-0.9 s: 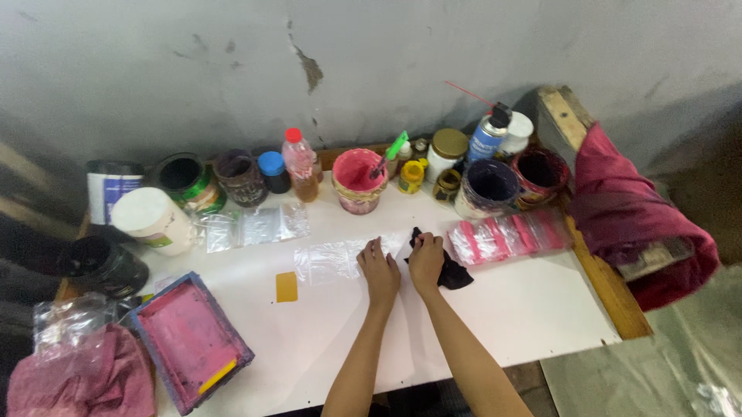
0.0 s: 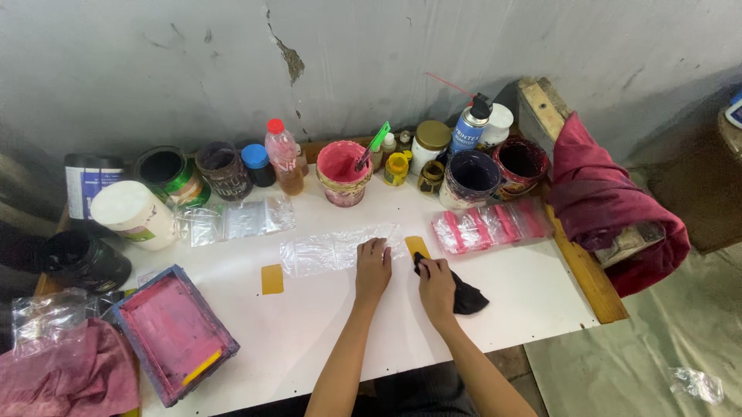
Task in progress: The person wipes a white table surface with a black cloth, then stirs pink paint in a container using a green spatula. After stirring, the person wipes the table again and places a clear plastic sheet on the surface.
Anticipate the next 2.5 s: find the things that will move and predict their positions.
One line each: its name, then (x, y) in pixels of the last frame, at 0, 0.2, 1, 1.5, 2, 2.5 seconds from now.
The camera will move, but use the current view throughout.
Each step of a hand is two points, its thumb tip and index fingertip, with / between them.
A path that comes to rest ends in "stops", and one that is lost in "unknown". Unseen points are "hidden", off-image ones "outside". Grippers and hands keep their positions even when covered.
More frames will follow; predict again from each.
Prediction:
black cloth: (463, 295) (450, 282) (436, 268) (429, 259) (428, 257) (446, 280)
left hand: (388, 247)/(386, 239) (385, 251)/(386, 242) (386, 251)/(378, 236) (385, 254)/(367, 231) (385, 254)/(366, 232) (386, 252)/(388, 239)
right hand: (422, 263)/(424, 262) (416, 245)/(417, 245) (391, 235)/(390, 232) (376, 232)/(375, 230) (375, 227)/(377, 224) (410, 244)/(412, 240)

